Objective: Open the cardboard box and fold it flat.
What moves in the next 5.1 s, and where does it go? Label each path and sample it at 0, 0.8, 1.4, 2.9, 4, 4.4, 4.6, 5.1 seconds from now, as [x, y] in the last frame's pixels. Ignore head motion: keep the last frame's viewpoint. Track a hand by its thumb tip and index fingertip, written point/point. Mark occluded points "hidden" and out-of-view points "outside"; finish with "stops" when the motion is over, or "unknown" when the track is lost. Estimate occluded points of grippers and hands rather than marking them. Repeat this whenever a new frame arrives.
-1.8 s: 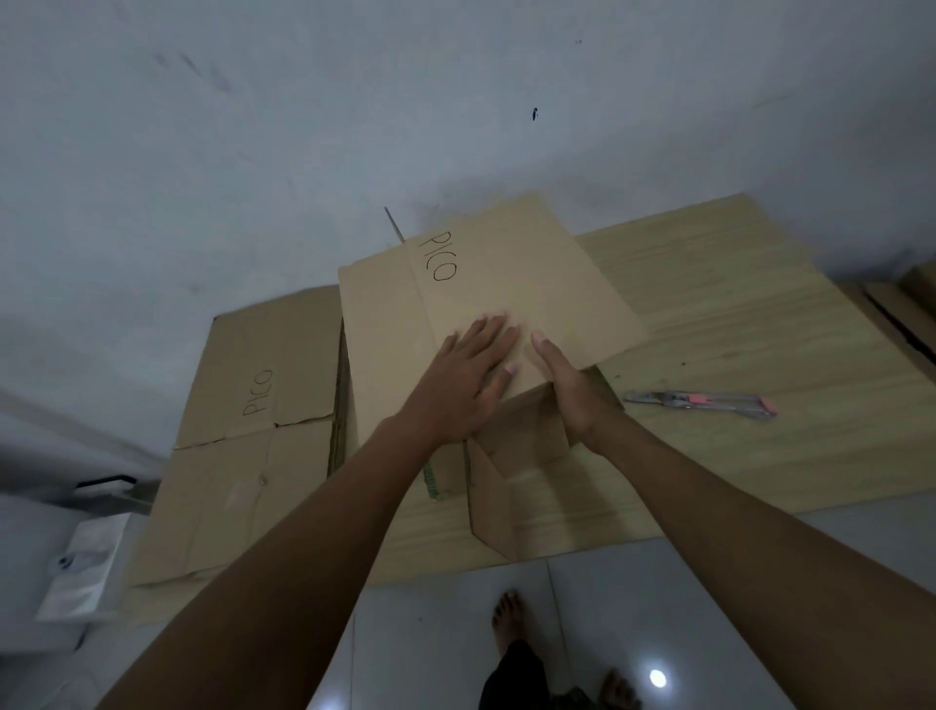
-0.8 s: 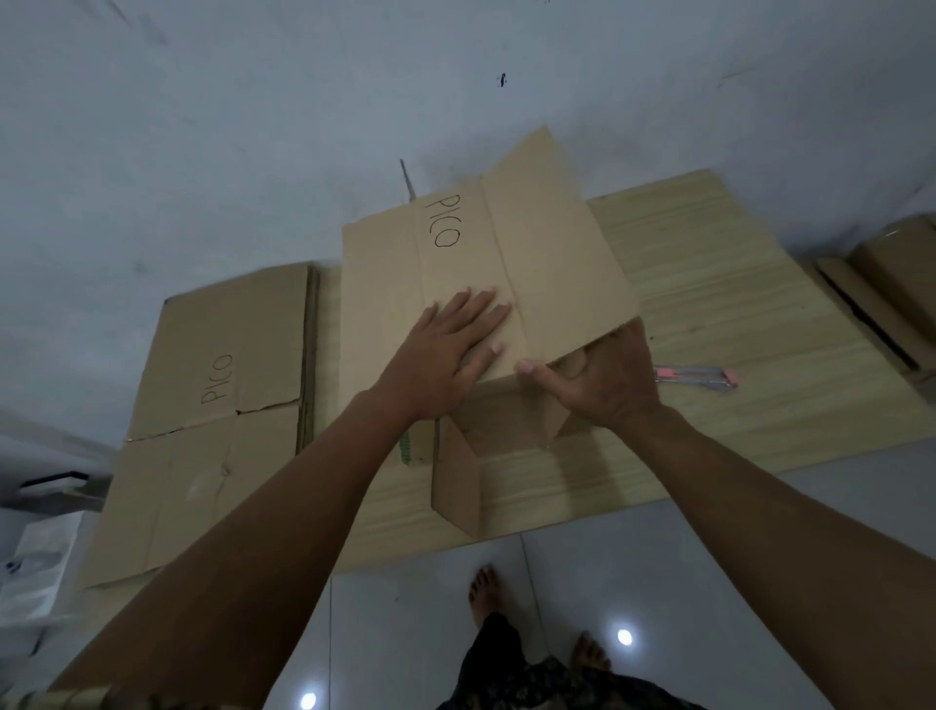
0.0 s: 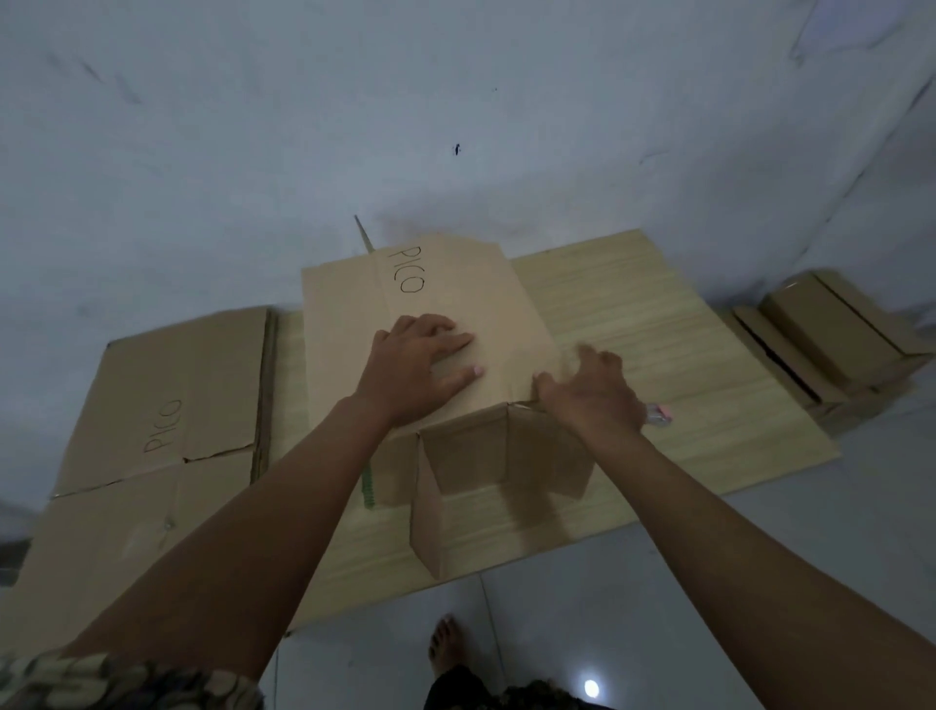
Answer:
cardboard box marked PICO: [439, 366] [430, 374] [421, 358] [363, 368] [357, 329] [341, 241] [346, 167] [340, 226]
left hand: [477, 365]/[469, 339] [392, 241]/[364, 257] [317, 187]/[314, 202] [265, 302]/[266, 300] [236, 190]/[220, 191] [227, 45]/[188, 60] outside [238, 10]/outside
right hand: [539, 370]/[578, 346] [476, 255]/[505, 282] [496, 190]/[465, 246] [403, 251]/[382, 305] [398, 251]/[495, 187] [398, 128]/[467, 99] [413, 24]/[455, 16] [420, 5]/[437, 15]

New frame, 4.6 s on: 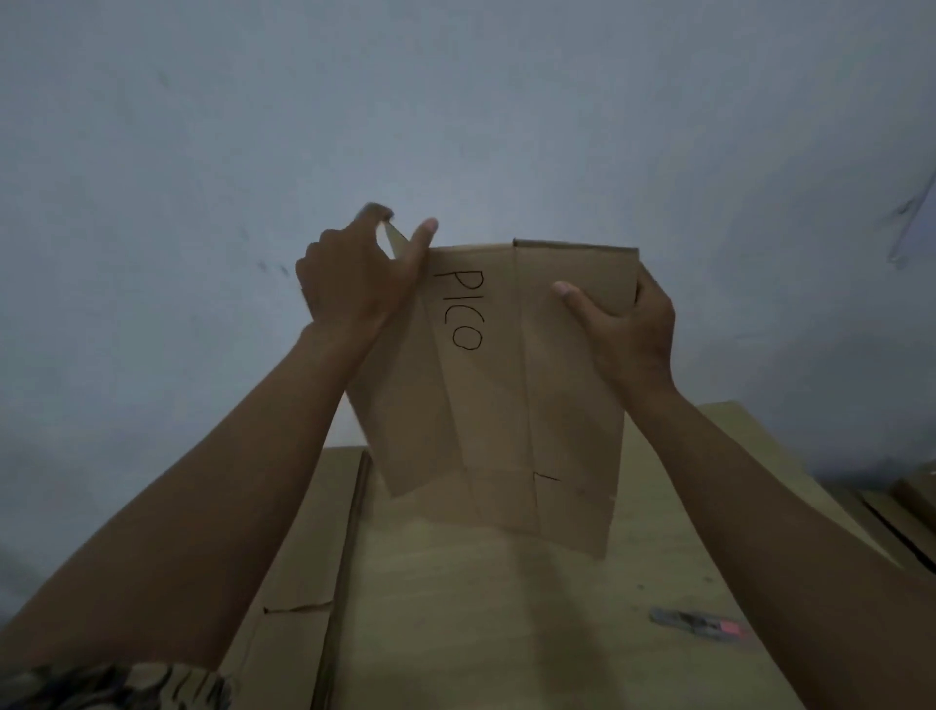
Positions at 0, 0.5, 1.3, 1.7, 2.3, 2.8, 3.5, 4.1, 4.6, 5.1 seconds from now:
cardboard box marked PICO: [483, 381] [448, 398] [514, 529] [525, 552] [512, 560] [503, 568] [316, 579] [201, 611] [204, 598] [193, 598]
left hand: [432, 219]/[386, 216] [412, 256]/[321, 228] [471, 420]/[449, 428] [485, 482]/[449, 487] [473, 505]/[427, 519] [441, 516]/[426, 535] [237, 534]/[228, 553] [174, 567]/[168, 575] [175, 567]/[165, 569] [191, 563]/[164, 549]
right hand: [558, 284]/[591, 275] [556, 258]/[569, 263] [581, 489]/[595, 490] [591, 513]/[626, 517] [578, 527]/[595, 532] [564, 521]/[585, 532] [404, 495]/[420, 491] [317, 562]/[339, 538] [306, 557]/[349, 534] [297, 557]/[338, 530]

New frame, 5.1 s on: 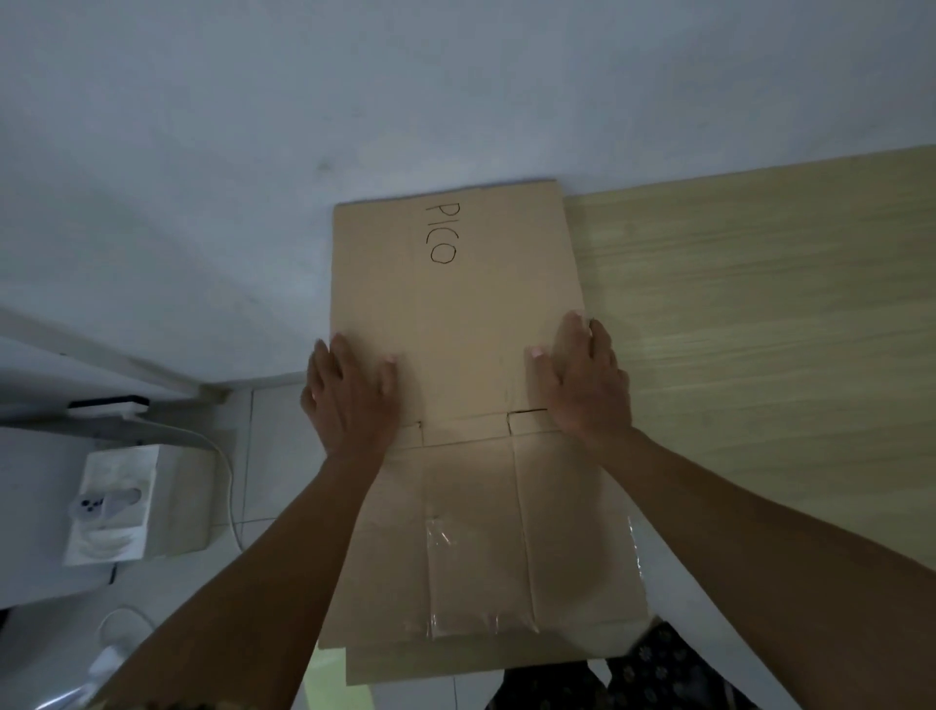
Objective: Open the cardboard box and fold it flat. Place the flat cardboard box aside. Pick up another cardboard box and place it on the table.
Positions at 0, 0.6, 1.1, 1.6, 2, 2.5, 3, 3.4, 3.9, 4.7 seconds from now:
left hand: [386, 357]/[332, 337] [854, 307]/[802, 241] outside outside outside outside outside outside outside outside
right hand: [540, 349]/[579, 313] outside outside outside outside outside outside outside outside outside

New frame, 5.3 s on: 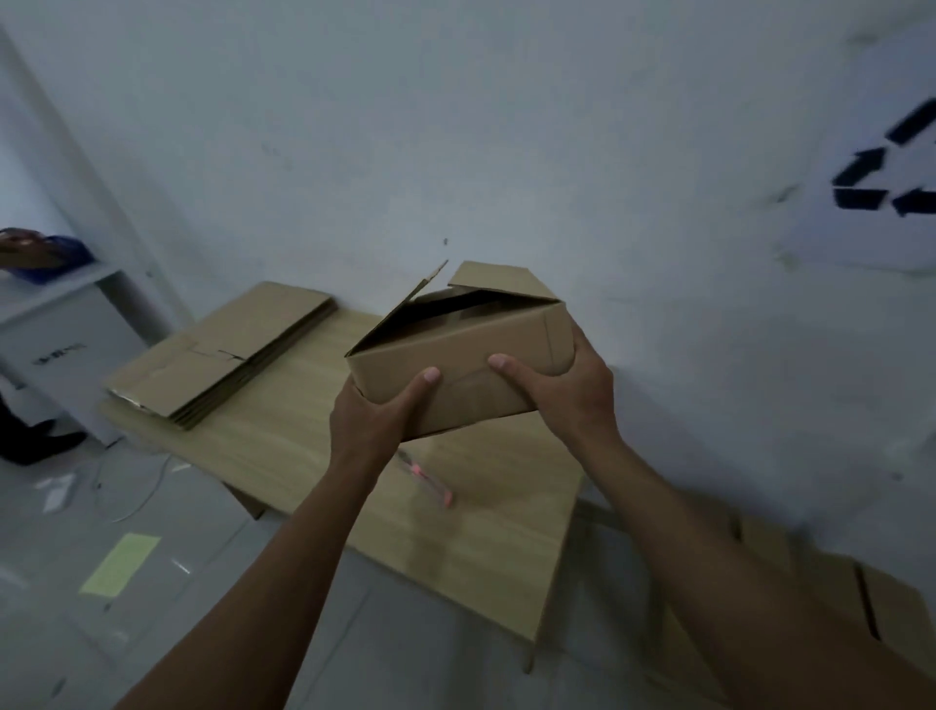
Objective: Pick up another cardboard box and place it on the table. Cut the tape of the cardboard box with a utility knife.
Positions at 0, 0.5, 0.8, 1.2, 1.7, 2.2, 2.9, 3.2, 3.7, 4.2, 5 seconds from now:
plain taped cardboard box: [461, 351] [354, 281] [316, 291] [331, 322] [338, 352] [349, 361] [344, 354] [343, 358] [345, 362] [349, 371] [349, 395]
pink and clear utility knife: [426, 477] [426, 477] [426, 477] [426, 477] [426, 477] [426, 477] [426, 477] [426, 477] [411, 484] [389, 372] [368, 335]
left hand: [435, 372]/[395, 361] [282, 277]/[283, 274] [250, 267]/[252, 252] [256, 251]/[269, 238] [294, 278]/[302, 280] [307, 319]/[324, 320] [306, 365]/[325, 355] [312, 375]/[330, 363] [317, 378]/[333, 362] [326, 349]/[338, 341] [354, 318]/[361, 319]
right hand: [491, 354]/[539, 315] [364, 251]/[411, 259] [315, 249]/[347, 252] [331, 251]/[366, 261] [334, 317]/[381, 313] [349, 334]/[388, 342] [331, 363]/[368, 355] [354, 401]/[374, 400] [388, 458]/[398, 453] [363, 351]/[369, 349] [352, 314]/[347, 319]

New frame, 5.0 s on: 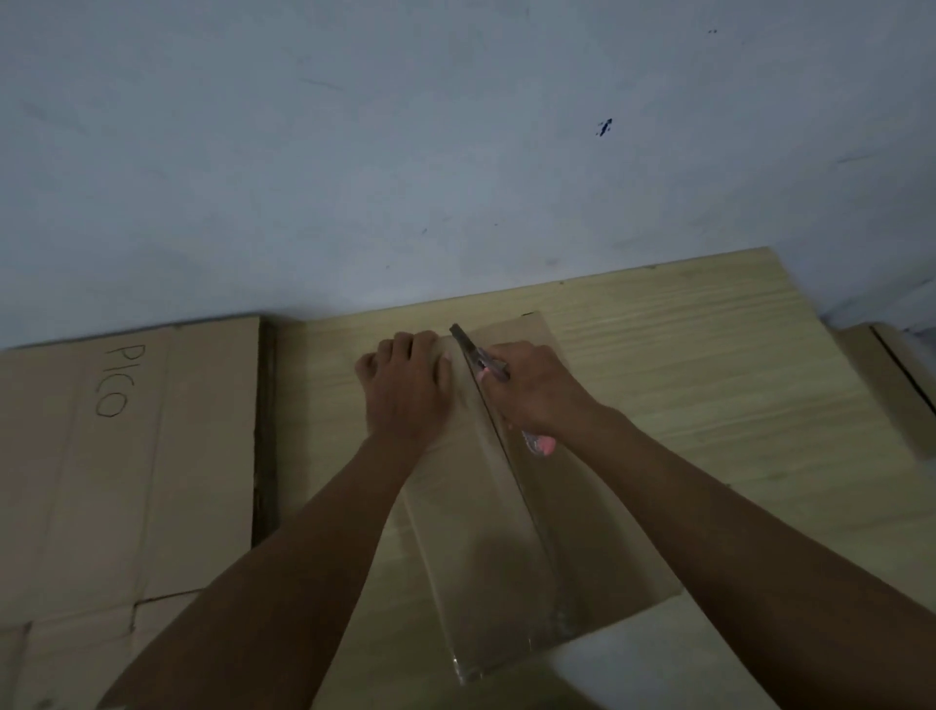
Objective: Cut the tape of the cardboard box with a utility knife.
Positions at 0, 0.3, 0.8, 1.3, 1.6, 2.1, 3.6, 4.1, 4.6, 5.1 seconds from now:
plain taped cardboard box: [512, 490] [514, 491] [502, 487] [501, 487] [502, 488] [513, 486] [537, 501] [533, 493] [550, 495] [554, 493]
pink and clear utility knife: [497, 381] [500, 393] [485, 403] [487, 408] [496, 422] [542, 468] outside outside outside outside
left hand: [443, 360]/[429, 349] [442, 366]/[427, 353] [440, 365]/[427, 348] [440, 367]/[427, 350] [440, 369]/[426, 351] [470, 406]/[457, 374] [544, 567]/[499, 503] [531, 554]/[495, 501] [541, 559]/[518, 505] [542, 557]/[519, 506]
right hand: [486, 368]/[482, 384] [492, 382]/[489, 381] [471, 390]/[475, 383] [486, 394]/[487, 382] [493, 415]/[494, 396] [517, 447]/[520, 441] [644, 660]/[664, 699] outside outside outside

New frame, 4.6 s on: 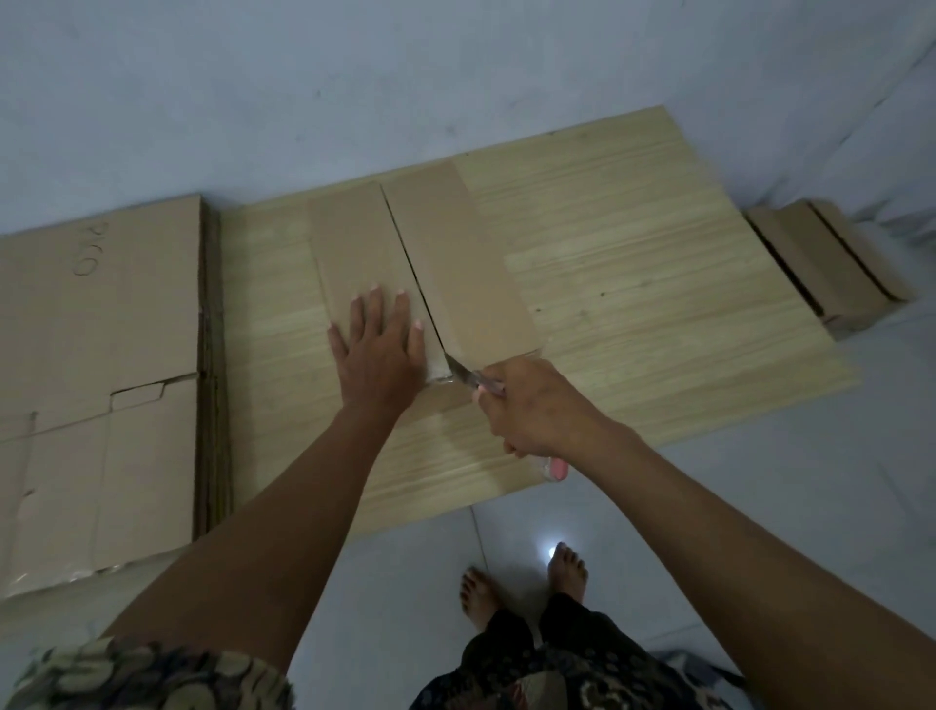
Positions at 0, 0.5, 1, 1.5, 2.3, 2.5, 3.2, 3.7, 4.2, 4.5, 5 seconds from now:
pink and clear utility knife: [503, 410] [514, 423] [550, 432] [550, 446] [530, 434] [517, 436] [496, 438] [478, 441] [463, 445] [449, 451] [450, 449]
left hand: [414, 325]/[399, 294] [416, 326]/[401, 296] [441, 333]/[427, 309] [465, 348]/[431, 305] [462, 379]/[424, 320] [442, 379]/[418, 325] [418, 394]/[406, 329] [416, 410]/[400, 334] [413, 407]/[397, 328] [402, 413]/[368, 326] [402, 412]/[366, 323]
right hand: [479, 385]/[474, 396] [502, 410]/[499, 427] [538, 405]/[522, 393] [547, 422]/[529, 422] [521, 398]/[502, 391] [503, 397]/[486, 406] [470, 393]/[465, 420] [452, 396]/[451, 425] [434, 399]/[436, 430] [419, 407]/[423, 439] [418, 408]/[417, 434]

